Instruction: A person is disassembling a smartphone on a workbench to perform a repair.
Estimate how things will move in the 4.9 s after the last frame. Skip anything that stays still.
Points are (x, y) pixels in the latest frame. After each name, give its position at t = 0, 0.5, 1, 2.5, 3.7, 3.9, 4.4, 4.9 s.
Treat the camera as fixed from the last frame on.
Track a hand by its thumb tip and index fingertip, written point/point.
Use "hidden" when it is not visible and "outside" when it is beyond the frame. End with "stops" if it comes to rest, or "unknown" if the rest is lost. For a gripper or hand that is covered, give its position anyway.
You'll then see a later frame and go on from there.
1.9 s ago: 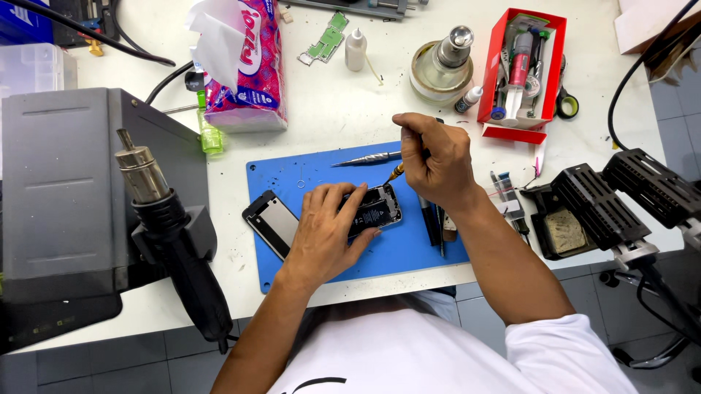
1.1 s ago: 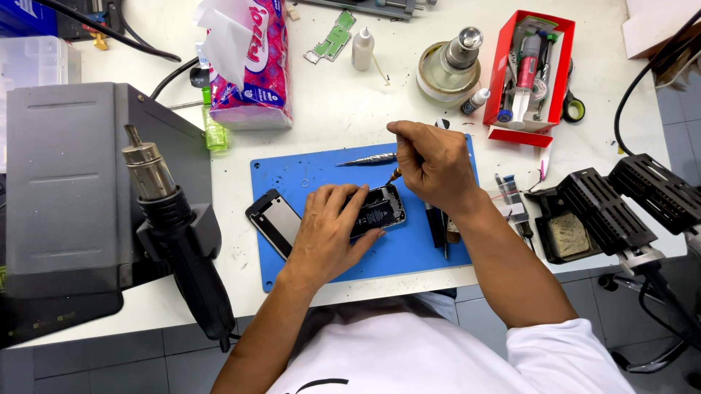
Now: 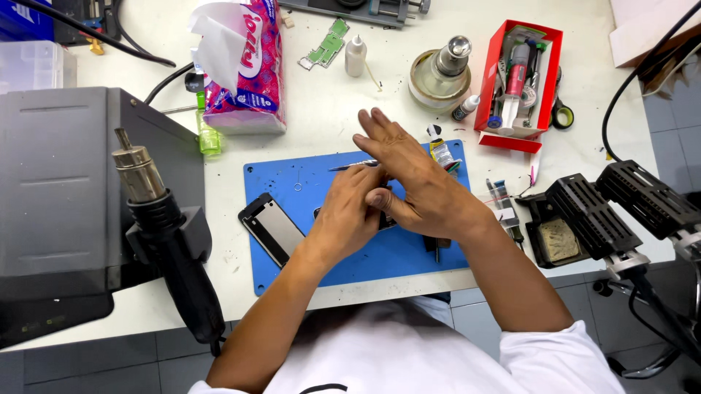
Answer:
left hand: (382, 192)/(392, 181) (381, 187)/(395, 178) (387, 188)/(383, 189) (354, 180)/(369, 175) (362, 182)/(374, 180) stops
right hand: (363, 196)/(350, 136) (374, 179)/(359, 125) (368, 173)/(381, 155) (372, 170)/(364, 148) (371, 176)/(365, 140) (374, 176)/(363, 143) (381, 172)/(367, 142) (385, 181)/(366, 150)

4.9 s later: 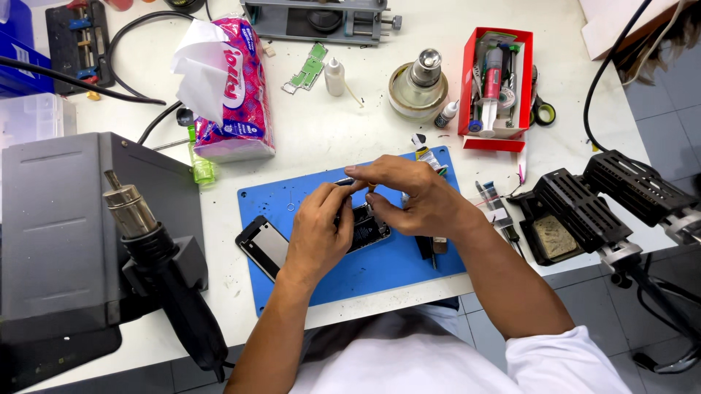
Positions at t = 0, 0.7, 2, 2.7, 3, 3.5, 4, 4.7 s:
yellow precision screwdriver: (371, 186) (375, 184) (388, 170) (400, 197) (398, 200) (402, 213) (408, 202) (412, 196)
left hand: (347, 197)/(359, 191) (349, 200)/(359, 192) (360, 199)/(361, 202) (379, 241)/(375, 213) (378, 240)/(373, 211) (378, 240)/(373, 210) (375, 223)/(372, 206) (377, 218)/(372, 204)
right hand: (369, 195)/(345, 169) (369, 195)/(354, 154) (381, 172)/(385, 129) (389, 205)/(380, 181) (388, 207)/(379, 183) (393, 219)/(386, 202) (401, 209)/(399, 186) (404, 198)/(410, 170)

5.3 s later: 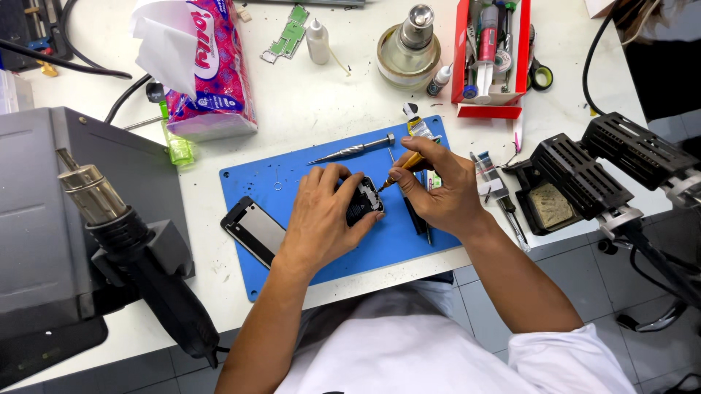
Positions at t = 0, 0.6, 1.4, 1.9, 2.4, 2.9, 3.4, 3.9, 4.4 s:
yellow precision screwdriver: (406, 164) (394, 171) (376, 180) (382, 173) (384, 173) (387, 174) (387, 170) (390, 169) (384, 170)
left hand: (377, 215)/(362, 176) (376, 216)/(362, 179) (378, 216)/(362, 179) (359, 197)/(360, 184) (361, 198)/(358, 186) (361, 190)/(360, 184) (362, 191)/(358, 186) (366, 194)/(357, 187) (362, 190)/(356, 186)
right hand: (394, 170)/(402, 140) (372, 183)/(354, 166) (371, 184)/(352, 167) (380, 182)/(365, 154) (381, 179)/(368, 152) (383, 178)/(375, 147) (383, 176)/(373, 150) stops

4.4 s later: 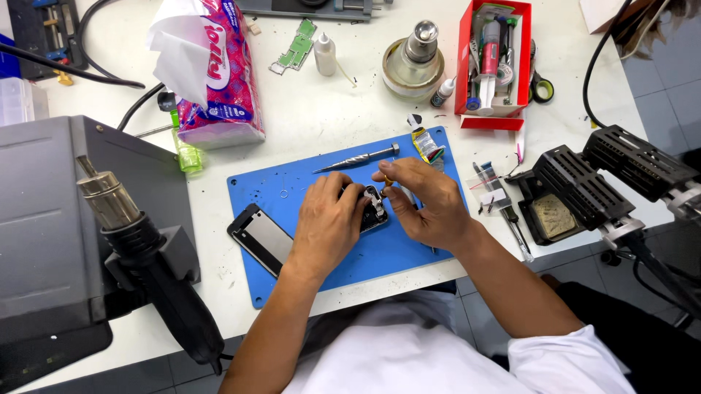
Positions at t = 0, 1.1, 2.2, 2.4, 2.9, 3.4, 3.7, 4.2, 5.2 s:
yellow precision screwdriver: (388, 180) (401, 171) (401, 172) (404, 172) (402, 171) (398, 176) (384, 198) stops
opened black smartphone: (364, 213) (362, 214) (350, 219) (350, 219) (359, 214) stops
small silver metal bracket: (375, 202) (367, 196) (315, 173) (311, 175) (310, 178) stops
left hand: (366, 198)/(360, 194) (359, 192)/(358, 194) (313, 185)/(313, 194) (315, 185)/(311, 194) (346, 186)/(339, 194) (364, 197)/(358, 193) (368, 200)/(368, 196) stops
right hand: (385, 188)/(376, 163) (395, 176)/(400, 141) (395, 177)/(398, 144) (398, 176)/(402, 144) (398, 175)/(401, 144) (392, 178)/(395, 146) (380, 197)/(374, 182) (392, 194)/(377, 176) (380, 199)/(377, 170)

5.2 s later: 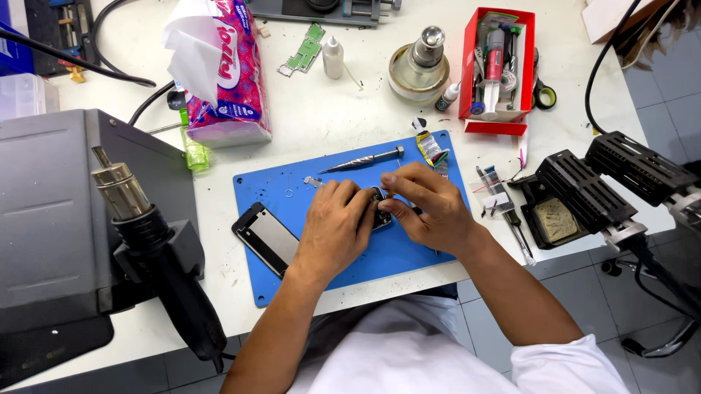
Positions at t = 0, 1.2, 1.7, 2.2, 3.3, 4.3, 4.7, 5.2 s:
yellow precision screwdriver: (390, 193) (409, 169) (405, 171) (411, 168) (422, 167) (428, 164) (427, 163) (423, 167)
opened black smartphone: (367, 213) (364, 214) (364, 214) (355, 217) (339, 216) stops
right hand: (385, 199)/(383, 170) (403, 178)/(417, 133) (397, 179)/(404, 141) (402, 175)/(413, 135) (414, 170)/(433, 127) (420, 167)/(440, 124) (419, 167)/(439, 126) (414, 171)/(435, 128)

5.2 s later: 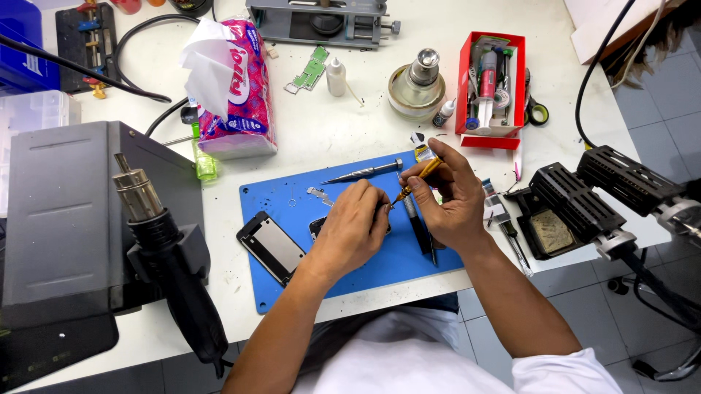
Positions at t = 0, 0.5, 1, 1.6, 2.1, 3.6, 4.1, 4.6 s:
yellow precision screwdriver: (421, 176) (423, 175) (423, 176) (412, 183) (413, 187) (411, 192) (377, 184) (388, 173)
opened black smartphone: (345, 227) (361, 224) (361, 224) (361, 224) (355, 226) (360, 224) (361, 226) (352, 227)
left hand: (386, 206)/(384, 209) (380, 202)/(381, 203) (354, 183)/(358, 176) (357, 188)/(359, 175) (357, 250)/(345, 208) (347, 221)/(350, 219) (344, 218)/(345, 216) (323, 201)/(326, 204)
right hand: (413, 180)/(432, 140) (416, 180)/(436, 139) (417, 181)/(436, 140) (405, 186)/(413, 153) (408, 185)/(416, 155) (408, 191)/(419, 158) (372, 186)/(376, 150) (382, 173)/(390, 139)

